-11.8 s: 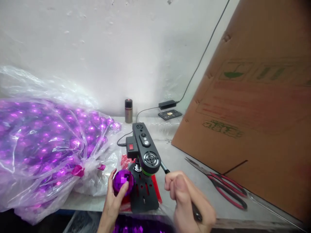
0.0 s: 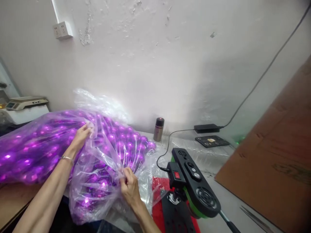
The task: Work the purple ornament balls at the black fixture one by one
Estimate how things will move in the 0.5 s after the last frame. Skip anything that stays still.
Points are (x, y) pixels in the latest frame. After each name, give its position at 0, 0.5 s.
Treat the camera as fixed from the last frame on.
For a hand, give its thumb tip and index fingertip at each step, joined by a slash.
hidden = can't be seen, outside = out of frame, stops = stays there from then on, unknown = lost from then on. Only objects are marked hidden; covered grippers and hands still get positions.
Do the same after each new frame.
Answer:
right hand: (119, 173)/(117, 173) (104, 178)/(106, 162)

